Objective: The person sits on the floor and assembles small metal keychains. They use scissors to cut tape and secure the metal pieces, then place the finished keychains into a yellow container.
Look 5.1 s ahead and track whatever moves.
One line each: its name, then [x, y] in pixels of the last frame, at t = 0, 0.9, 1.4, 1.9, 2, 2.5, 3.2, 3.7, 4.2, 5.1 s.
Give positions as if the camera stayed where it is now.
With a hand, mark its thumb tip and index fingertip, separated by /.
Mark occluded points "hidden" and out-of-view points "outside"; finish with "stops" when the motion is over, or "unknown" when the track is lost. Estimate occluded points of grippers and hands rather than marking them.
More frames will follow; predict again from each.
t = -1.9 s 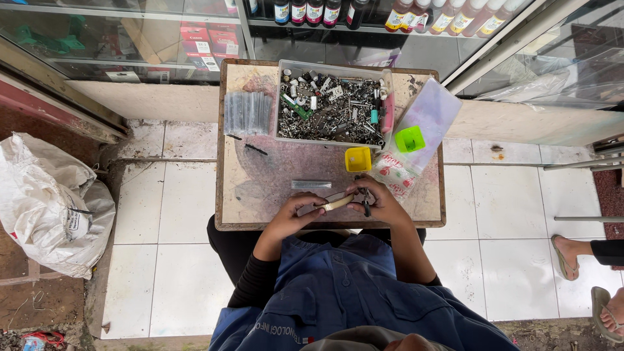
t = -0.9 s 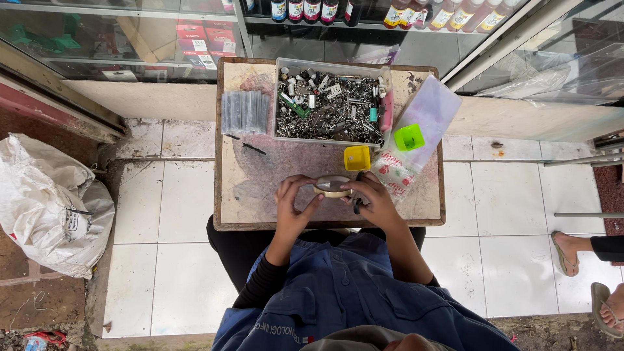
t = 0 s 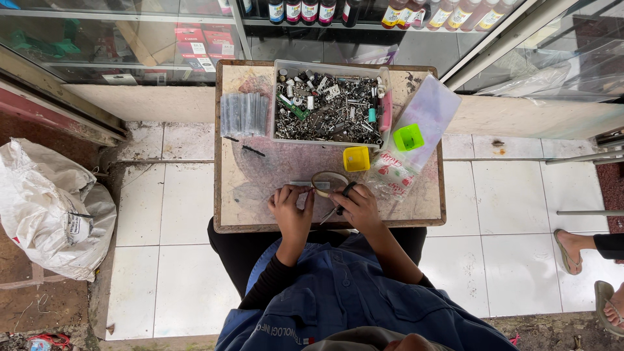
roll of clear tape: [330, 184] [329, 185] [329, 188] [326, 185] [327, 185] [325, 182] [327, 178] [320, 176] [320, 176] [306, 167]
black-handled scissors: [337, 206] [335, 205] [333, 209] [334, 203] [335, 203] [337, 193] [328, 217] [333, 213] [331, 213] [346, 192]
left hand: [311, 189]/[310, 191] [312, 190]/[312, 193] [308, 191]/[308, 193] [309, 194]/[311, 198] [309, 193]/[311, 198] [305, 196]/[312, 198] [307, 195]/[313, 196] [312, 199]/[317, 202] [310, 202]/[314, 205] [302, 192]/[306, 195]
right hand: [339, 198]/[329, 193] [336, 198]/[324, 195] [333, 205]/[321, 205] [338, 200]/[324, 197] [338, 199]/[325, 196] [334, 190]/[326, 186] [319, 228]/[314, 219] [326, 219]/[325, 219] [324, 223]/[321, 217] [336, 197]/[344, 176]

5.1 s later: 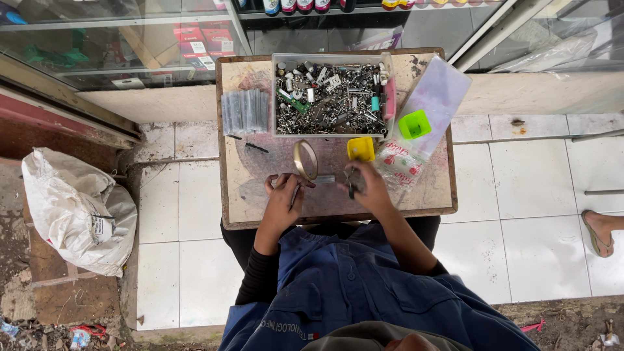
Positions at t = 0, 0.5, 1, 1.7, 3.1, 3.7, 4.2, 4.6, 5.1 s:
roll of clear tape: [305, 161] [312, 188] [309, 181] [319, 181] [311, 190] [312, 201] [306, 191] [314, 189] [318, 177]
black-handled scissors: [350, 183] [313, 169] [332, 186] [347, 186] [344, 202] [336, 171] [338, 161] [342, 161] [349, 154]
left hand: [302, 187]/[306, 189] [291, 194]/[296, 193] [267, 166]/[278, 166] [295, 181]/[297, 174] [293, 170]/[301, 174] [303, 176]/[307, 184] [304, 154]/[307, 164] [314, 151]/[314, 160] [305, 145]/[310, 151]
right hand: [340, 189]/[347, 167] [308, 177]/[299, 164] [316, 186]/[325, 173] [328, 186]/[339, 179] [324, 204]/[331, 188] [343, 189]/[329, 165] [344, 179]/[330, 155] [342, 178]/[334, 158] [348, 170]/[343, 148]

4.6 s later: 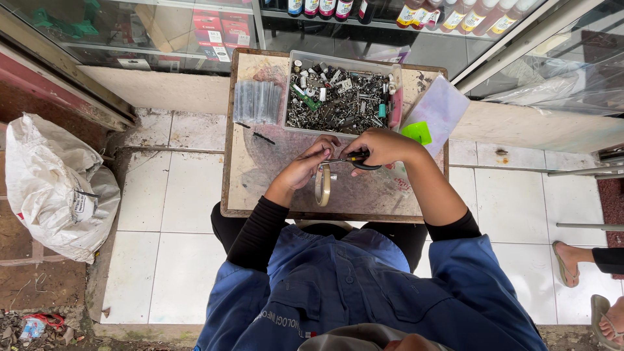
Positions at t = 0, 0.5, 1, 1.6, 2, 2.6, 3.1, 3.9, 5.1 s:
roll of clear tape: [323, 184] [328, 173] [271, 150] stops
black-handled scissors: [353, 160] [358, 155] [390, 148] [388, 161] stops
small clear plastic packet of metal parts: [328, 176] [328, 176] [328, 176] [317, 171] [314, 172] [313, 172] [316, 169] stops
left hand: [329, 147]/[327, 155] [320, 140]/[324, 146] [248, 139]/[246, 134] [311, 177]/[307, 156] [309, 180]/[310, 159] [307, 178]/[306, 161] [307, 177]/[313, 163] stops
right hand: [352, 176]/[344, 157] [355, 171]/[352, 150] [388, 161]/[402, 143] [337, 171]/[331, 167] [326, 172]/[328, 165] [323, 177]/[321, 175] [324, 182]/[322, 181] [329, 168]/[327, 158] [320, 169]/[323, 171]

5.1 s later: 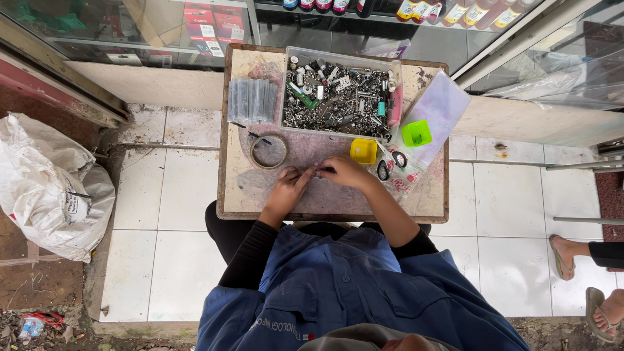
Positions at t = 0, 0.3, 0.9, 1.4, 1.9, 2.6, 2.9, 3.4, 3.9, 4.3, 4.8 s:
left hand: [307, 177]/[315, 165] [308, 177]/[315, 164] [307, 178]/[312, 163] [308, 179]/[314, 163] [308, 177]/[312, 161] [312, 181]/[315, 168] [309, 180]/[311, 174] [309, 180]/[313, 172] [317, 173]/[311, 154] [317, 167]/[312, 161] [328, 170]/[323, 166]
right hand: [319, 171]/[321, 172] [320, 180]/[327, 171] [318, 180]/[322, 165] [319, 171]/[321, 169] [317, 177]/[322, 171] [325, 179]/[327, 178] [319, 179]/[320, 179] [320, 181]/[322, 172] [330, 174]/[329, 165] [332, 173]/[333, 167] [328, 176]/[329, 174]

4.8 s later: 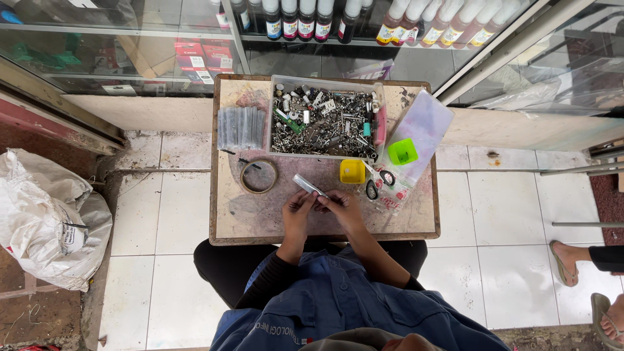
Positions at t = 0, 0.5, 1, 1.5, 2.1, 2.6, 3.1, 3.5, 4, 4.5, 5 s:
black-handled scissors: [376, 179] [376, 179] [376, 179] [376, 179] [376, 179] [376, 179] [373, 180] [386, 189] [393, 193] [388, 188] [392, 182]
small clear plastic packet of metal parts: [310, 187] [224, 129] stops
small yellow container: [352, 171] [352, 171] [352, 171] [352, 171] [352, 171] [352, 171] [352, 171] [352, 171] [352, 171] [352, 171] [319, 189]
left hand: [317, 192]/[313, 187] [232, 137]/[226, 129] [232, 129]/[227, 124] [237, 128]/[234, 122] [265, 173]/[261, 166] [259, 196]/[252, 188] [274, 202]/[270, 194] [272, 208]/[270, 199] [280, 217]/[278, 209] [307, 231]/[307, 222] [323, 216]/[303, 184]
right hand: [318, 198]/[320, 195] [331, 216]/[326, 202] [338, 222]/[329, 217] [336, 223]/[328, 222] [360, 205]/[353, 203] [390, 191]/[392, 184] [372, 191]/[382, 169] [386, 192]/[392, 179] [392, 201]/[401, 189] [384, 184]/[383, 176] [330, 200]/[328, 196]

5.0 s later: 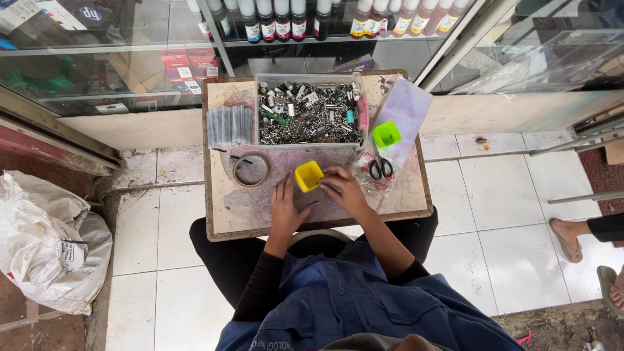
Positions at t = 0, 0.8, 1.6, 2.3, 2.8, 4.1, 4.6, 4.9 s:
small cluster of silver metal parts: hidden hidden [309, 131] [306, 177] [301, 177] [297, 169] [302, 171] [291, 169]
left hand: [316, 201]/[293, 171] [312, 187]/[295, 167] [315, 188]/[295, 161] [298, 177]/[300, 176] [293, 175]/[296, 175] [293, 173]/[294, 172] [299, 178]/[295, 173] [289, 175]/[287, 172]
right hand: [321, 185]/[318, 182] [312, 142]/[310, 139] [313, 128]/[314, 127] [315, 157]/[308, 165] [306, 181]/[307, 178] [300, 177]/[300, 171] [305, 177]/[305, 173] [317, 171]/[308, 159]

